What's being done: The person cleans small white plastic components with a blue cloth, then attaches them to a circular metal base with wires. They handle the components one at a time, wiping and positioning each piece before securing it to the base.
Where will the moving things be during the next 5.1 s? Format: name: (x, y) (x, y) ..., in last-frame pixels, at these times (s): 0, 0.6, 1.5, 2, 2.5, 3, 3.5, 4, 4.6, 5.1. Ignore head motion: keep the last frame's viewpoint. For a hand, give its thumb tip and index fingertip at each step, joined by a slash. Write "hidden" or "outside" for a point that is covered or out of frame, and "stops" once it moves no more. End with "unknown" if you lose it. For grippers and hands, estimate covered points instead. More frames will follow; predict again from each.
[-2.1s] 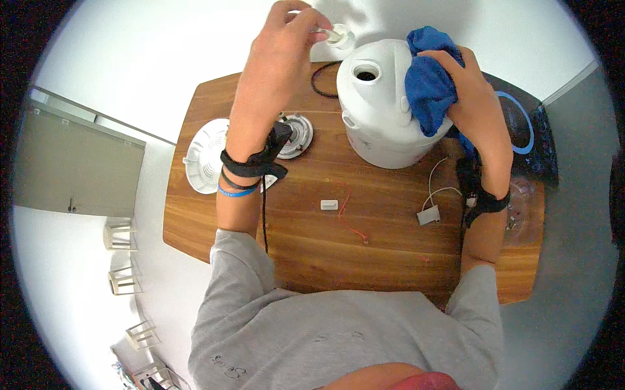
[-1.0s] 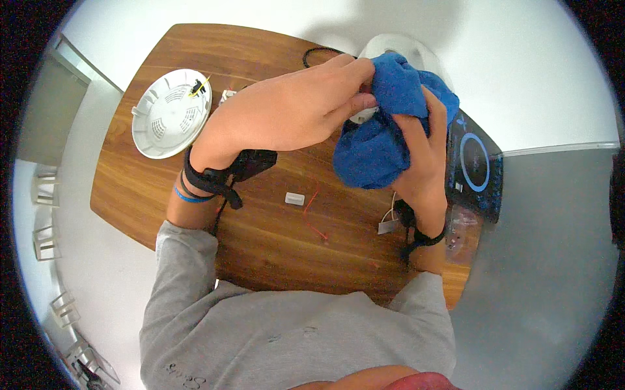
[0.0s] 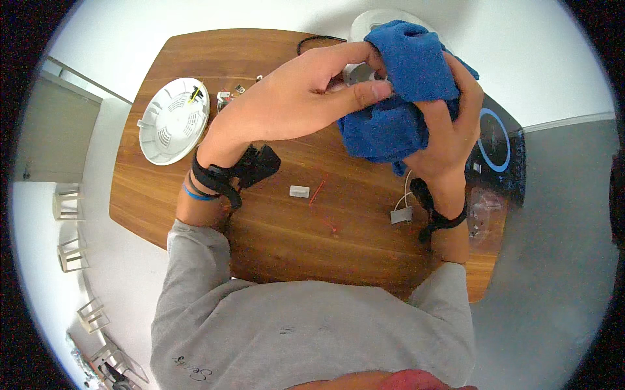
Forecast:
blue cloth: (402, 96) (401, 99) (388, 137) (379, 164) (389, 162) stops
white round cap with stem: (357, 74) (349, 79) (313, 89) (331, 99) (328, 97) (329, 93) (331, 88) (340, 94) (343, 93) (337, 86)
white cylindrical plastic sleeve: hidden (381, 84) (352, 101) (359, 105) (364, 103) (363, 95) (364, 90) (368, 98) (367, 95) (373, 99)
left hand: (375, 100)/(386, 79) (368, 106)/(379, 72) (343, 117)/(355, 84) (341, 120)/(365, 87) (343, 115)/(365, 85) (346, 107)/(365, 79) (346, 104)/(372, 76) (349, 111)/(373, 83) (349, 109)/(369, 79) (354, 116)/(379, 85)
right hand: (388, 114)/(402, 81) (378, 113)/(411, 75) (424, 123)/(446, 94) (398, 131)/(405, 98) (400, 126)/(405, 102) (389, 119)/(388, 95) (381, 117)/(379, 82) (393, 119)/(390, 94) (395, 121)/(393, 102) (394, 114)/(400, 87)

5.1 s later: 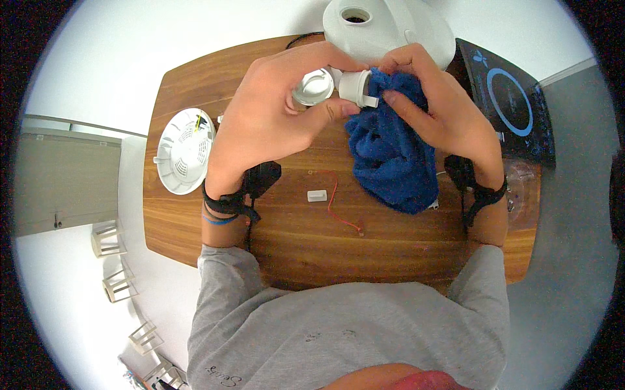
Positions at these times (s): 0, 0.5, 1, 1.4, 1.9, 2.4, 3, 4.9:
white round cap with stem: (314, 86) (320, 91) (316, 90) (322, 91) (324, 106) (324, 97) (312, 87) (329, 83)
white cylindrical plastic sleeve: (355, 88) (351, 87) (354, 85) (357, 86) (362, 100) (358, 91) (348, 79) (358, 83)
left hand: (341, 111)/(357, 72) (336, 102)/(351, 68) (333, 99)/(354, 65) (337, 101)/(356, 69) (327, 114)/(352, 82) (343, 105)/(360, 75) (342, 96)/(345, 66) (351, 99)/(347, 58)
right hand: (385, 98)/(381, 68) (378, 95)/(369, 82) (380, 92)/(382, 58) (377, 104)/(385, 78) (382, 109)/(381, 82) (376, 102)/(380, 74) (383, 92)/(372, 71) (384, 91)/(384, 65)

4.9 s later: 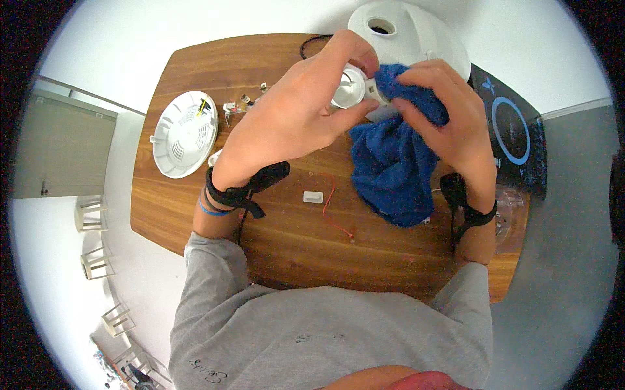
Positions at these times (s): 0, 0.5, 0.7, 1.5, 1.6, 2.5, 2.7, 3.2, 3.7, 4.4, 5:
white round cap with stem: (348, 87) (342, 74) (345, 81) (330, 84) (324, 84) (345, 95) (372, 99) (362, 81) (373, 89) (371, 88) (366, 75)
white cylindrical plastic sleeve: (376, 92) (378, 83) (369, 89) (360, 88) (345, 85) hidden hidden hidden hidden hidden hidden
left hand: (366, 106)/(370, 66) (373, 103)/(372, 57) (370, 104)/(371, 67) (350, 97)/(363, 74) (339, 94)/(351, 73) (360, 129)/(374, 72) (361, 113)/(387, 69) (351, 101)/(375, 65) (355, 107)/(380, 71) (356, 105)/(379, 70) (355, 97)/(381, 55)
right hand: (399, 103)/(405, 78) (395, 112)/(412, 83) (394, 105)/(399, 79) (402, 97)/(408, 78) (403, 94)/(410, 77) (382, 115)/(379, 91) (387, 107)/(387, 86) (396, 96)/(404, 78) (391, 104)/(393, 82) (396, 108)/(392, 90) (402, 94)/(406, 71)

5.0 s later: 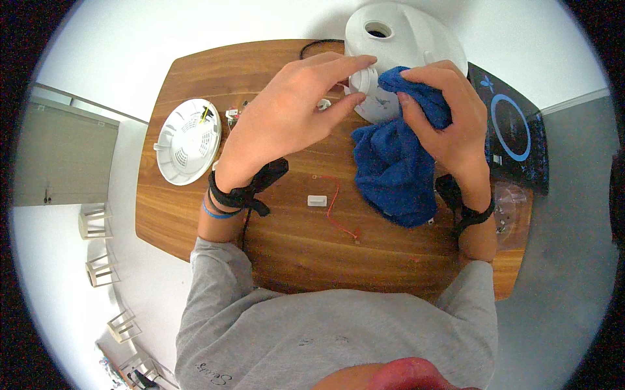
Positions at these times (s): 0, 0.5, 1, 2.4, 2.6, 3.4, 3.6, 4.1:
white round cap with stem: (364, 80) (373, 91) (369, 79) (369, 105) (367, 111) (320, 82) (309, 75) (289, 49)
white cylindrical plastic sleeve: hidden hidden hidden hidden hidden (332, 119) (323, 106) (323, 106)
left hand: (354, 101)/(378, 60) (358, 107)/(374, 72) (356, 97)/(371, 63) (359, 121)/(381, 83) (360, 124)/(380, 91) (320, 122)/(333, 99) (309, 108)/(320, 80) (340, 121)/(366, 82)
right hand: (399, 97)/(403, 74) (397, 99)/(400, 75) (390, 117)/(394, 93) (393, 118)/(394, 97) (389, 129)/(388, 105) (398, 114)/(397, 92) (398, 117)/(399, 94) (413, 152)/(405, 128)

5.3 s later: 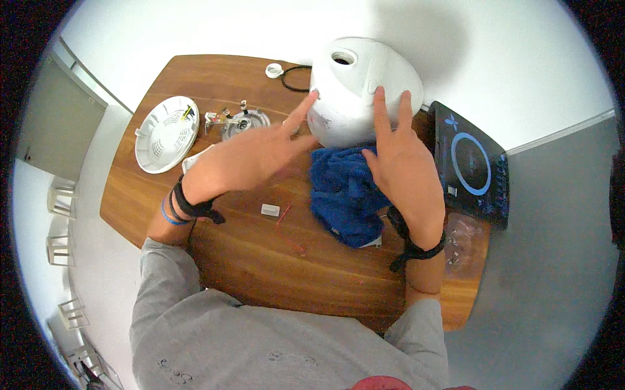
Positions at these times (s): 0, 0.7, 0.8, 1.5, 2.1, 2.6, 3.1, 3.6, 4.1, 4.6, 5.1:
blue cloth: (346, 193) (346, 193) (346, 193) (343, 196) (303, 206) (297, 209) (299, 202) (303, 210) stops
small white rectangular button: (270, 210) (270, 210) (270, 210) (262, 180) (272, 162) (280, 163) (278, 163) (280, 163) (284, 171) stops
left hand: (285, 169)/(312, 140) (273, 202)/(298, 181) (273, 200)/(297, 178) (274, 189)/(276, 174) (283, 169)/(291, 155) (292, 167)/(299, 160) (292, 166)/(298, 158) (292, 169)/(297, 160) (294, 177)/(296, 169) (296, 181)/(296, 170) (292, 172)/(296, 160)
right hand: (371, 150)/(382, 89) (375, 153)/(388, 90) (376, 153)/(387, 90) (343, 193)/(329, 156) (314, 175)/(314, 155) (307, 187)/(307, 165) (319, 170)/(314, 147) (313, 173)/(312, 159) (311, 180)/(313, 167) (312, 186)/(311, 173) (312, 189)/(317, 172)

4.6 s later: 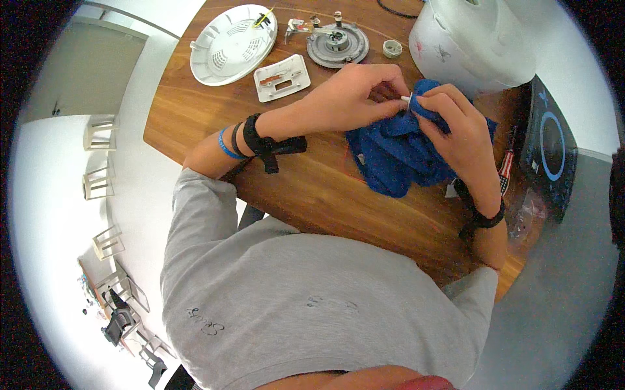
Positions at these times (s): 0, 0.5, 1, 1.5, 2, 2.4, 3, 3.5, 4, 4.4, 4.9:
small white rectangular button: (408, 99) (410, 92) (405, 98) (405, 86) (424, 98) (409, 103) (408, 105) (410, 103) (412, 73) (414, 81) (413, 92)
left hand: (403, 108)/(403, 97) (399, 98)/(406, 86) (397, 105)/(402, 93) (395, 92)/(399, 78) (406, 98)/(420, 85) (389, 105)/(403, 90) (394, 108)/(412, 95) (393, 103)/(403, 92) (400, 77)/(405, 66) (402, 84)/(410, 73) (394, 93)/(405, 82)
right hand: (419, 119)/(422, 104) (417, 121)/(428, 105) (427, 107)/(434, 99) (430, 106)/(429, 91) (430, 103)/(437, 93) (422, 120)/(429, 98) (472, 111)/(472, 94) (491, 118)/(492, 95) (433, 93)/(437, 76) (421, 101)/(430, 88) (418, 107)/(430, 93)

